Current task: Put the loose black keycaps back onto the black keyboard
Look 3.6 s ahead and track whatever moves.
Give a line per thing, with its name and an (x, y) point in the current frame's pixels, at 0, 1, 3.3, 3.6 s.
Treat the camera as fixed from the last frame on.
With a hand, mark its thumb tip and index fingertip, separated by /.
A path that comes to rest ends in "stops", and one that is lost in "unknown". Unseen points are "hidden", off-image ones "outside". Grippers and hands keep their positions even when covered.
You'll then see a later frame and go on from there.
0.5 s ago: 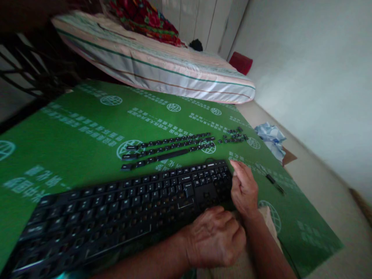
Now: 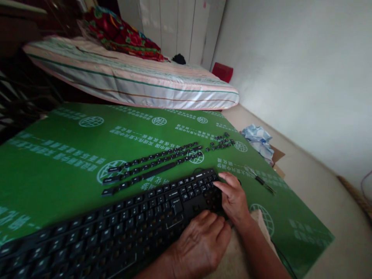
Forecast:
black keyboard: (131, 226) (127, 226) (168, 198) (168, 198)
right hand: (225, 187)/(212, 185) (214, 191)/(203, 189) (237, 154)/(230, 152) (229, 135)/(229, 134)

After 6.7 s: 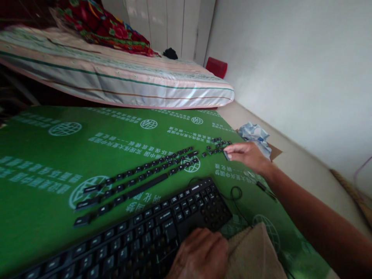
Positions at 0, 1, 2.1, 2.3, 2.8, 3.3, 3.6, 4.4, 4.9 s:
long black keycap: (227, 155) (233, 245) (225, 233) (224, 233) (225, 237) (234, 216) (230, 201) (225, 197) (226, 194)
left hand: (220, 251)/(226, 264) (239, 259)/(231, 250) (230, 251)/(228, 242) (232, 250)/(229, 229) (228, 250)/(228, 236) (227, 248)/(227, 231) (229, 261)/(230, 275) (230, 271)/(233, 276) (228, 274)/(230, 277)
right hand: (227, 156)/(223, 150) (243, 255)/(239, 235) (229, 246)/(226, 221) (229, 246)/(226, 222) (231, 259)/(226, 226) (235, 232)/(228, 210) (231, 211)/(224, 195) (227, 206)/(220, 193) (228, 205)/(221, 191)

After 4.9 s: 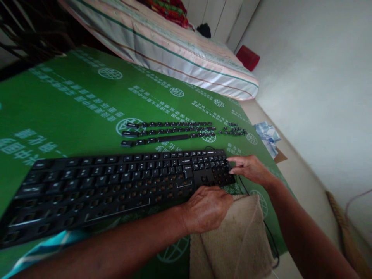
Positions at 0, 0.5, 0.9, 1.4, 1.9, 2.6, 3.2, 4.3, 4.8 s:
left hand: (221, 210)/(222, 212) (223, 210)/(224, 212) (223, 210)/(223, 211) (223, 209)/(224, 212) (223, 210)/(224, 211) (223, 210)/(224, 211) (223, 210)/(224, 212) (228, 188)/(233, 178) (228, 188)/(232, 171)
right hand: (230, 171)/(226, 162) (230, 171)/(226, 162) (230, 171)/(226, 162) (230, 171)/(226, 163) (231, 171)/(225, 162) (232, 171)/(225, 163) (232, 171)/(227, 168) (232, 167)/(232, 170) (230, 168)/(230, 168)

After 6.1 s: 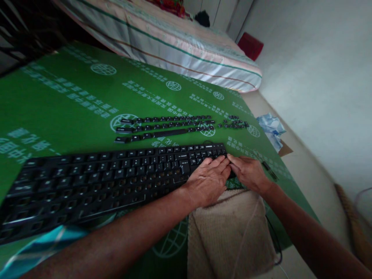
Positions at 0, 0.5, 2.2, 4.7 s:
black keyboard: (128, 178) (128, 178) (130, 175) (138, 172)
left hand: (226, 183)/(231, 167) (225, 183)/(229, 169) (204, 203)/(202, 207) (122, 224)/(143, 212)

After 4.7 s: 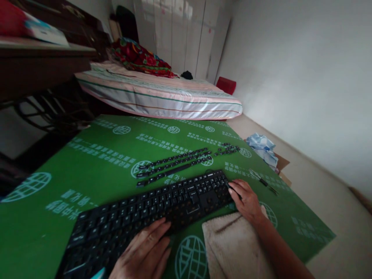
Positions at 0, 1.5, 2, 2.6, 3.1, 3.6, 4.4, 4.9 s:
black keyboard: (156, 211) (185, 209) (174, 219) stops
wide black keycap: (144, 167) (144, 167) (144, 167) (144, 167) (144, 167) (144, 167) (137, 175) (91, 218)
teal plaid cloth: (99, 274) (99, 274) outside outside outside stops
left hand: (158, 253)/(172, 240) (96, 249)/(106, 234) outside outside (57, 220)/(67, 216) (29, 229)/(39, 227) (44, 227)/(55, 225) (54, 242)/(61, 239)
right hand: (232, 190)/(227, 184) (238, 195)/(237, 188) unknown

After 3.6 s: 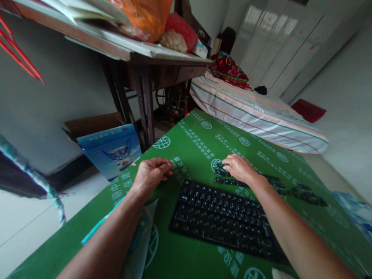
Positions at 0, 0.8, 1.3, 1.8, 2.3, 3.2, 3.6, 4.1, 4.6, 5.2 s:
wide black keycap: (223, 164) (217, 162) (204, 181) (194, 197) (187, 207) (186, 209) (186, 211) stops
left hand: (176, 165)/(174, 166) (177, 168)/(177, 169) (182, 181)/(183, 182) (176, 195)/(181, 192) (178, 204)/(182, 203) (180, 207)/(183, 203) (181, 212)/(183, 206) (181, 209)/(183, 206) (182, 216)/(188, 208) (181, 212)/(185, 206)
right hand: (225, 167)/(223, 168) (220, 165)/(219, 167) (206, 184)/(201, 177) (196, 208)/(192, 195) (189, 212)/(186, 203) (187, 213)/(183, 207) (188, 211)/(183, 209) (188, 214)/(189, 206) stops

